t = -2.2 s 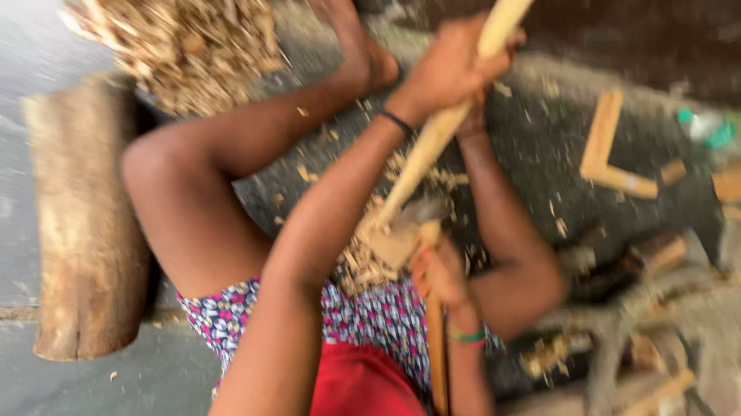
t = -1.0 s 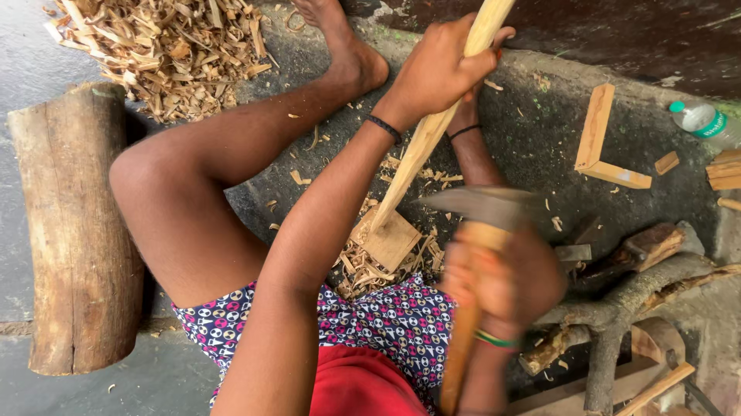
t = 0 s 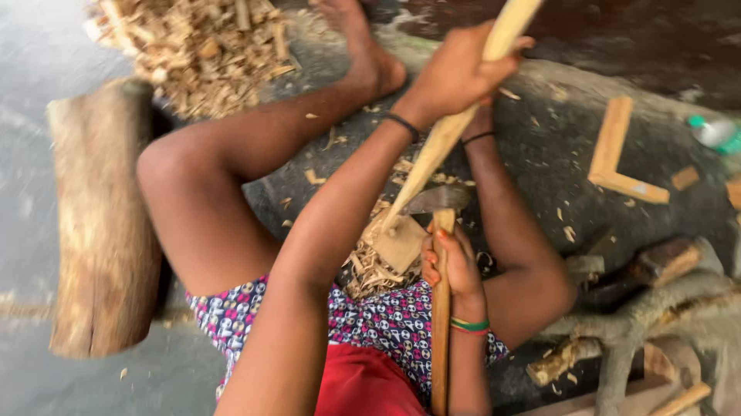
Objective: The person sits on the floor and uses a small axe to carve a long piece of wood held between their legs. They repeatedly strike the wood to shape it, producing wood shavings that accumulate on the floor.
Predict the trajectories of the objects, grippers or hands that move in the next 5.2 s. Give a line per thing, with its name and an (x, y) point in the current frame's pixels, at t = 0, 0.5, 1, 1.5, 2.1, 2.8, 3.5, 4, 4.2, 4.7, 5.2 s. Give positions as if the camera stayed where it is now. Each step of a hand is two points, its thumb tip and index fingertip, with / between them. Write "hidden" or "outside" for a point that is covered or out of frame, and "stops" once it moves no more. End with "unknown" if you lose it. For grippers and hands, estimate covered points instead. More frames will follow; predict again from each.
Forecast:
long pale wooden stick: (452, 125) (442, 133) (447, 132) (448, 132) (448, 133) (445, 132) (448, 134) (446, 134) (444, 138) (445, 138) (455, 125)
small axe with wooden handle: (442, 272) (488, 290) (491, 275) (433, 281) (456, 278) (495, 291) (515, 307) (431, 290) (474, 290) (408, 298) (430, 305)
left hand: (512, 60)/(523, 38) (508, 62)/(514, 44) (513, 58)/(514, 49) (510, 66)/(518, 47) (509, 61)/(512, 46) (511, 54)/(502, 50) (524, 58)/(499, 60) (514, 56)/(504, 51) (510, 58)/(504, 44) (520, 59)/(500, 51) (507, 66)/(510, 51)
right hand: (442, 231)/(431, 232) (491, 254)/(470, 243) (507, 240)/(485, 229) (429, 234)/(419, 236) (445, 245)/(433, 239) (511, 261)/(494, 245) (540, 296)/(519, 269) (427, 248)/(419, 244) (484, 259)/(472, 245) (397, 261)/(391, 254) (424, 266)/(417, 262)

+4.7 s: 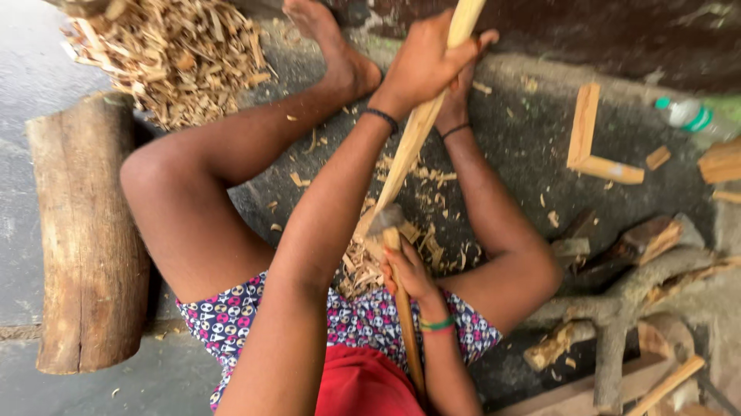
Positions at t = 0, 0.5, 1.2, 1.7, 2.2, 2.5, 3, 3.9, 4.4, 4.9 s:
long pale wooden stick: (421, 120) (428, 106) (427, 81) (421, 68) (417, 79) (418, 86) (429, 94) (429, 81) (443, 77) (432, 93)
small axe with wooden handle: (401, 284) (423, 290) (413, 287) (412, 286) (414, 288) (416, 285) (410, 283) (447, 240) (433, 238) (446, 234)
left hand: (484, 37)/(466, 32) (472, 44)/(475, 30) (459, 40)/(456, 51) (455, 47)/(448, 48) (463, 36)/(479, 1) (475, 15)/(475, 8) (489, 4)/(469, 10) outside (508, 2)/outside (498, 2)/outside
right hand: (387, 249)/(381, 243) (414, 252)/(407, 249) (404, 256)/(398, 252) (402, 263)/(399, 258) (399, 260)/(398, 256) (401, 260)/(400, 255) (397, 261)/(394, 251) (448, 214)/(427, 201) (442, 195)/(417, 186) (446, 197)/(422, 184)

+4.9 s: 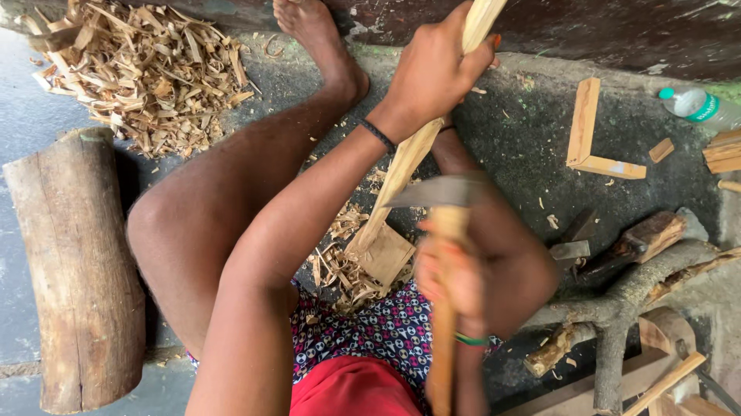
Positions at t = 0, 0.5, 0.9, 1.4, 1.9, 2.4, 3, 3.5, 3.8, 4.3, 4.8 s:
small axe with wooden handle: (445, 280) (489, 283) (444, 274) (430, 279) (533, 271) (448, 294) (424, 291) (543, 298) (431, 280) (501, 280) (483, 274)
left hand: (489, 44)/(483, 11) (496, 43)/(482, 1) (496, 43)/(484, 6) (492, 45)/(479, 5) (493, 46)/(480, 5) (482, 47)/(468, 14) (501, 50)/(485, 8) (490, 43)/(477, 3) (501, 47)/(486, 20) (486, 46)/(476, 19) (491, 50)/(477, 30)
right hand: (443, 242)/(418, 225) (512, 268)/(473, 236) (455, 238)/(429, 227) (432, 235)/(409, 235) (562, 257)/(518, 228) (453, 261)/(428, 250) (425, 244)/(404, 245) (590, 291)/(544, 255) (434, 239)/(413, 236) (524, 256)/(488, 237) (500, 236)/(468, 222)

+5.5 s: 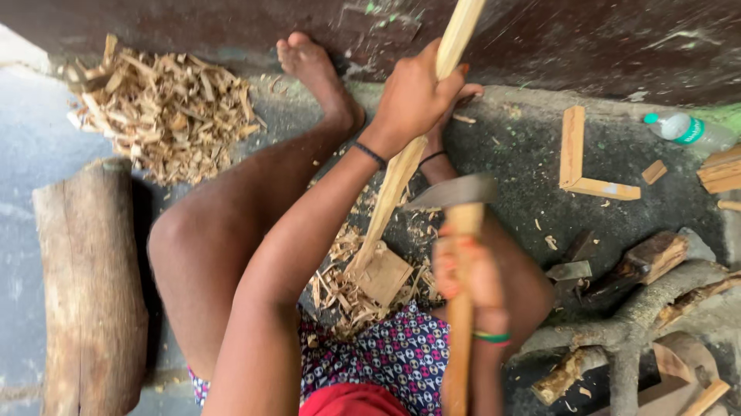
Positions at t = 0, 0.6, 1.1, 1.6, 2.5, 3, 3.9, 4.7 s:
long pale wooden stick: (413, 148) (414, 149) (409, 152) (411, 153) (414, 155) (416, 155) (414, 178) (412, 182)
small axe with wooden handle: (462, 282) (408, 310) (499, 290) (436, 293) (453, 289) (413, 311) (403, 318) (407, 321)
left hand: (461, 69)/(450, 51) (466, 70)/(454, 48) (461, 68)/(451, 46) (463, 70)/(454, 54) (467, 69)/(455, 47) (473, 67)/(456, 49) (475, 75)/(458, 49) (482, 70)/(460, 64)
right hand: (465, 239)/(443, 232) (394, 273)/(385, 274) (521, 267)/(494, 249) (430, 249)/(414, 247) (452, 252)/(439, 243) (406, 268)/(392, 270) (393, 277)/(382, 280) (399, 274)/(386, 272)

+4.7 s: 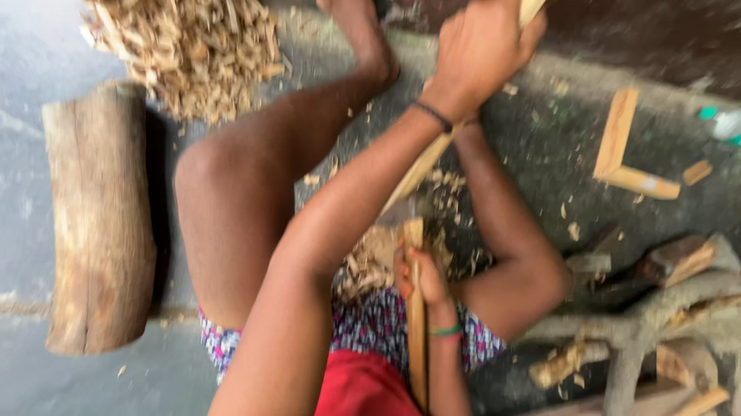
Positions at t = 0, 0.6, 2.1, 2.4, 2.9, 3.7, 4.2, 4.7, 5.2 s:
long pale wooden stick: (440, 143) (436, 135) (436, 139) (437, 133) (433, 137) (434, 140) (443, 117) (440, 134) (436, 150)
small axe with wooden handle: (416, 289) (443, 284) (413, 290) (407, 289) (460, 299) (435, 293) (404, 295) (422, 291) (407, 291)
left hand: (541, 17)/(514, 7) (527, 12)/outside (529, 11)/outside (529, 10)/outside (530, 6)/(512, 15) (528, 9)/(510, 3) (529, 23)/(515, 7) unknown
right hand: (413, 241)/(398, 238) (446, 245)/(427, 238) (408, 257)/(397, 251) (408, 256)/(398, 253) (464, 281)/(450, 260) (431, 270)/(424, 254) (392, 264)/(387, 253) (415, 257)/(410, 251) (403, 258)/(395, 253)

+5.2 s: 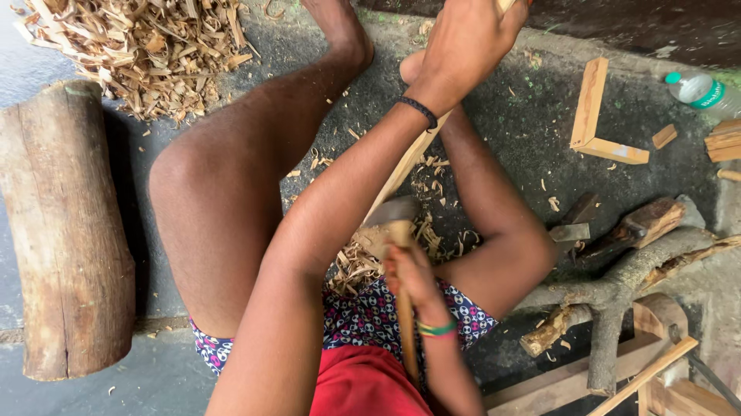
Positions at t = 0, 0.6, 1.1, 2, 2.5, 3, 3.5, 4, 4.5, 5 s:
long pale wooden stick: (426, 139) (426, 135) (425, 138) (432, 128) (438, 88) (452, 60) (442, 56) (454, 91) (439, 91) (447, 78)
small axe with wooden handle: (403, 282) (408, 281) (441, 296) (394, 283) (424, 284) (421, 274) (430, 282) (430, 290) (432, 293) (429, 283)
left hand: (524, 4)/outside outside/(499, 2) outside (524, 0)/outside (519, 8)/(505, 5) (501, 14)/outside outside outside outside outside
right hand: (397, 249)/(388, 245) (409, 244)/(395, 240) (443, 267)/(427, 258) (383, 253)/(376, 248) (411, 260)/(409, 254) (408, 254)/(407, 248) (414, 263)/(411, 252) (414, 251)/(411, 249) (419, 250)/(416, 247) (417, 246)/(413, 242)

